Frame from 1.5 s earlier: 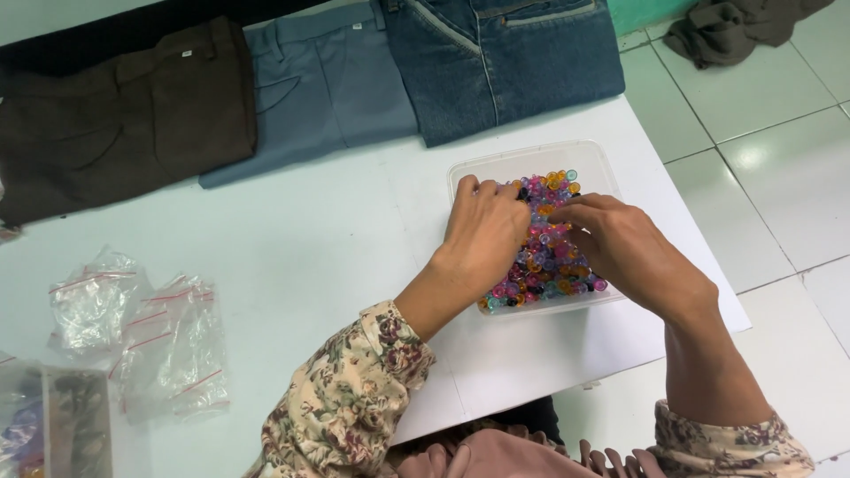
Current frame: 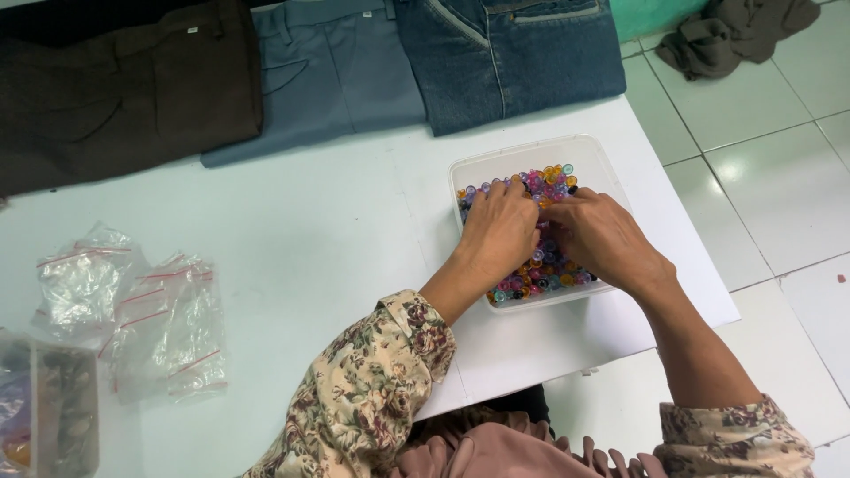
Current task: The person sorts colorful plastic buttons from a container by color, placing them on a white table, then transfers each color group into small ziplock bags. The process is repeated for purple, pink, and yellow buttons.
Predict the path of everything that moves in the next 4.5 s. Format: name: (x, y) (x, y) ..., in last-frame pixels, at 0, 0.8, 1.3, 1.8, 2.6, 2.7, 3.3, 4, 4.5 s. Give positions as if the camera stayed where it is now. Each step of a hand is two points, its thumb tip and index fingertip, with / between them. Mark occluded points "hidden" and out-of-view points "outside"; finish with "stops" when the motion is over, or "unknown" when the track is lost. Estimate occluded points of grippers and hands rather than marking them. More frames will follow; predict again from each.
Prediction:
left hand: (532, 229)/(520, 220) (494, 252)/(488, 240) (350, 297)/(342, 293) (379, 288)/(376, 269) (516, 232)/(523, 242) (502, 232)/(507, 242) (359, 337)/(350, 320) (457, 309)/(454, 300) (506, 277)/(509, 288)
right hand: (563, 236)/(545, 225) (551, 241)/(533, 221) (387, 300)/(372, 291) (424, 296)/(406, 291) (546, 252)/(552, 262) (541, 251)/(538, 246) (384, 323)/(373, 316) (512, 298)/(508, 288) (554, 278)/(554, 284)

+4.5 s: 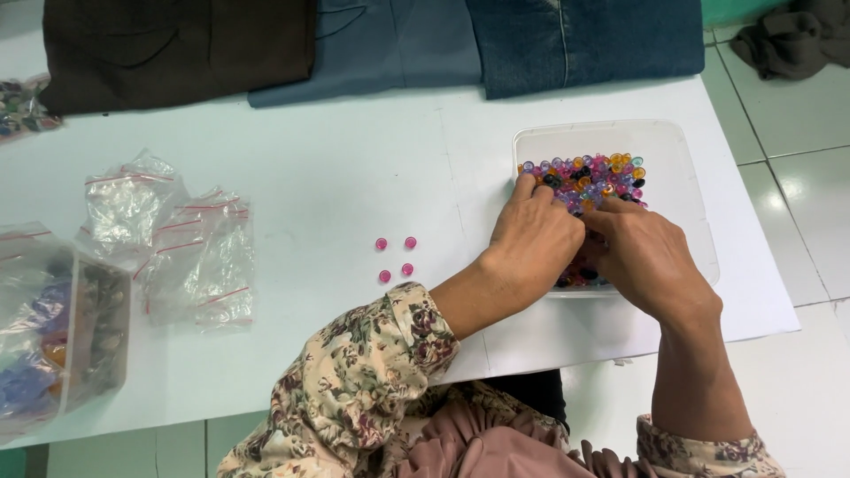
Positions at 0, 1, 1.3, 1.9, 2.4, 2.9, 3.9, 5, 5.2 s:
pink plastic button: hidden (418, 206) (387, 219) stops
pink plastic button: hidden (466, 211) (447, 215) (418, 220) (399, 223) stops
left hand: (547, 242)/(549, 254) (418, 208)/(410, 205) (381, 223)/(377, 214) (423, 207)/(426, 190) (560, 198)/(566, 212) (548, 199)/(553, 201) (558, 180)/(557, 183) (370, 201)/(365, 201) (373, 207)/(369, 205)
right hand: (599, 248)/(599, 253) (466, 217)/(465, 205) (412, 222)/(404, 217) (456, 229)/(452, 215) (593, 203)/(601, 217) (589, 226)/(586, 208) (587, 204)/(587, 191) (398, 204)/(394, 195) (406, 214)/(400, 206)

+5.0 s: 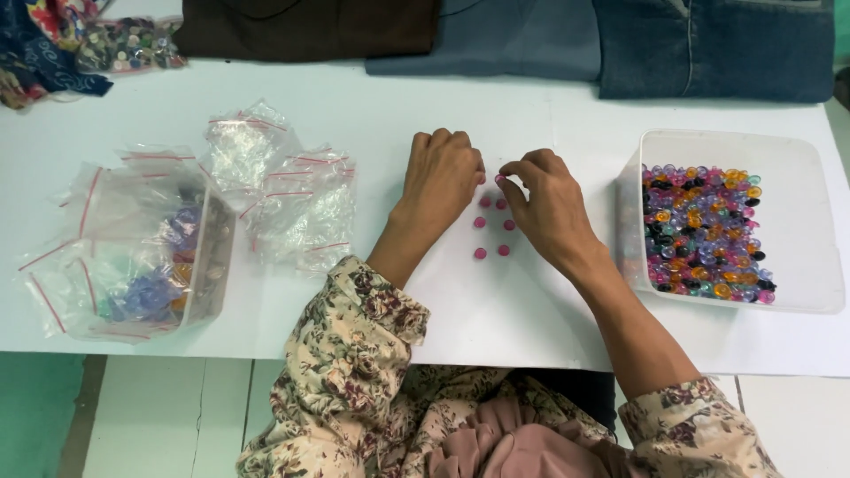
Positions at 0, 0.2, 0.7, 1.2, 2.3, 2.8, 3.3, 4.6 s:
left hand: (477, 175)/(472, 175) (475, 183)/(471, 180) (504, 175)/(504, 169) (675, 263)/(662, 273) (658, 250)/(663, 258) (657, 246)/(665, 258) (671, 233)/(685, 229) (396, 279)/(385, 272)
right hand: (510, 182)/(507, 172) (510, 194)/(504, 185) (534, 190)/(529, 171) (698, 269)/(700, 285) (700, 269)/(704, 269) (737, 265)/(710, 247) (728, 258)/(718, 256) (468, 270)/(459, 259)

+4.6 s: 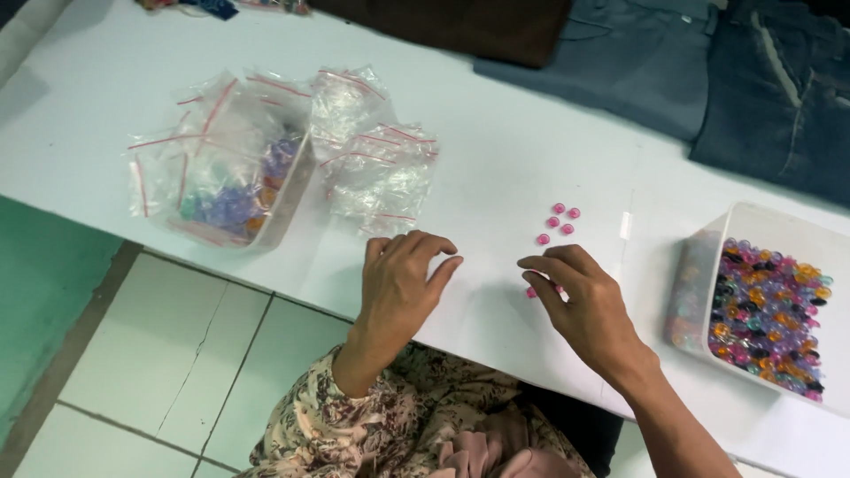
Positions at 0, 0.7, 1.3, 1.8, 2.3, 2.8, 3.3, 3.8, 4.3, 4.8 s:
small clear ziplock bag: hidden (363, 205) (509, 211) (592, 157) (583, 196) (569, 203) (563, 201) (554, 167) (559, 183) (560, 195)
pink plastic button: (558, 208) (558, 208) (558, 208) (558, 208) (558, 208) (558, 208) (558, 208) (558, 208) (595, 190) hidden
left hand: (461, 262)/(452, 252) (349, 241)/(346, 224) (505, 199)/(524, 201) (585, 162)/(585, 154) (568, 202)/(573, 192) (575, 227)/(600, 158) (573, 230)/(588, 183) (573, 190)/(570, 149) (574, 211)/(576, 168) (580, 225)/(583, 178)
right hand: (531, 275)/(525, 262) (372, 211)/(367, 206) (538, 261)/(522, 246) (619, 190)/(631, 164) (579, 216)/(594, 196) (576, 223)/(580, 223) (577, 221)/(573, 203) (576, 205)/(577, 191) (600, 195)/(601, 182) (605, 193)/(608, 173)

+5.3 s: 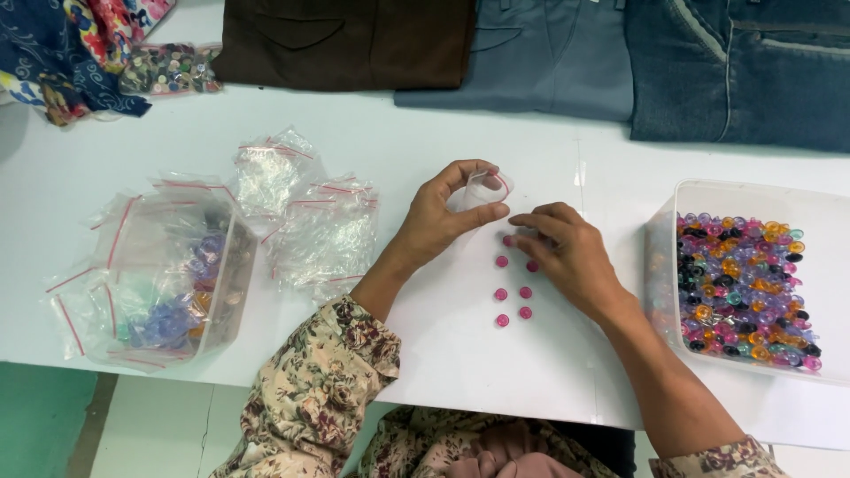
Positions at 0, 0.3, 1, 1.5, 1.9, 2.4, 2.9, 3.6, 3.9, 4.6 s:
small clear ziplock bag: (483, 194) (484, 199) (504, 226) (452, 187) (481, 208) (500, 231) (452, 184) (500, 233) (504, 237) (455, 187)
pink plastic button: (501, 262) (501, 262) (501, 262) (501, 262) (533, 224) hidden hidden hidden hidden hidden
pink plastic button: (533, 266) (533, 266) (533, 266) (533, 255) (534, 245) (535, 232) hidden hidden hidden hidden
pink plastic button: (501, 295) (501, 295) (501, 295) (501, 295) (501, 295) (501, 295) (501, 295) (542, 234) (489, 236) hidden
pink plastic button: (525, 292) (525, 292) (525, 292) (525, 292) (525, 292) (525, 292) (532, 276) (544, 250) (550, 239) hidden
pink plastic button: (507, 240) (508, 242) (523, 220) hidden hidden hidden hidden hidden hidden hidden
left hand: (507, 216)/(496, 176) (509, 218)/(497, 179) (528, 249)/(521, 202) (474, 197)/(460, 156) (504, 228)/(491, 183) (525, 255)/(515, 206) (473, 198)/(456, 152) (522, 257)/(515, 212) (527, 263)/(519, 218) (474, 195)/(461, 160)
right hand: (518, 240)/(516, 222) (519, 247)/(512, 235) (530, 225)/(527, 205) (514, 263)/(513, 241) (535, 231)/(532, 213) (527, 232)/(526, 212) (506, 293)/(502, 268) (537, 239)/(540, 222) (534, 242)/(538, 222) (501, 328)/(492, 301)

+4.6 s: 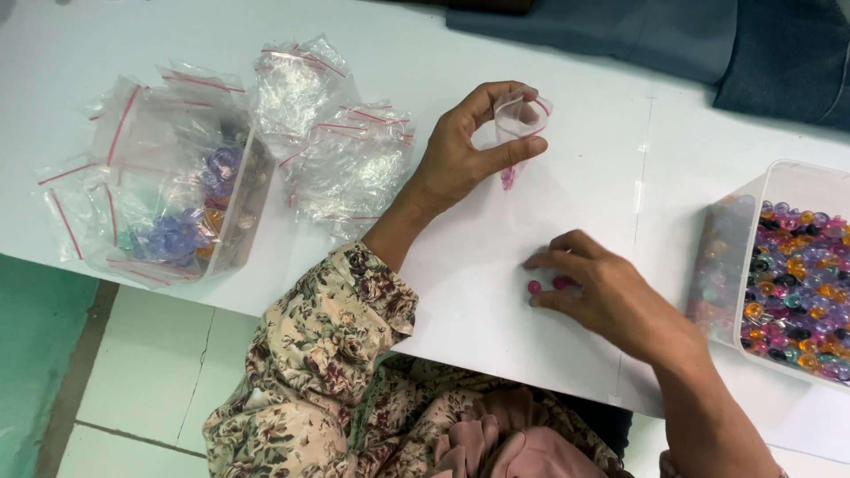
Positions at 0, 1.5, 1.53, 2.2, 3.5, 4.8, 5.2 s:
small clear ziplock bag: (518, 133) (548, 183) (550, 185) (620, 170) (606, 185) (607, 189) (606, 196)
left hand: (540, 144)/(530, 101) (552, 150)/(588, 156) (557, 153)/(594, 162) (584, 215)/(587, 199) (584, 200)/(570, 207) (587, 205)/(591, 182) (586, 210)/(595, 177)
right hand: (535, 298)/(527, 268) (574, 218)/(587, 179) (569, 221)/(581, 184) (620, 196)/(612, 189) (589, 200)/(588, 193) (599, 196)/(601, 196) (597, 195)/(600, 190)

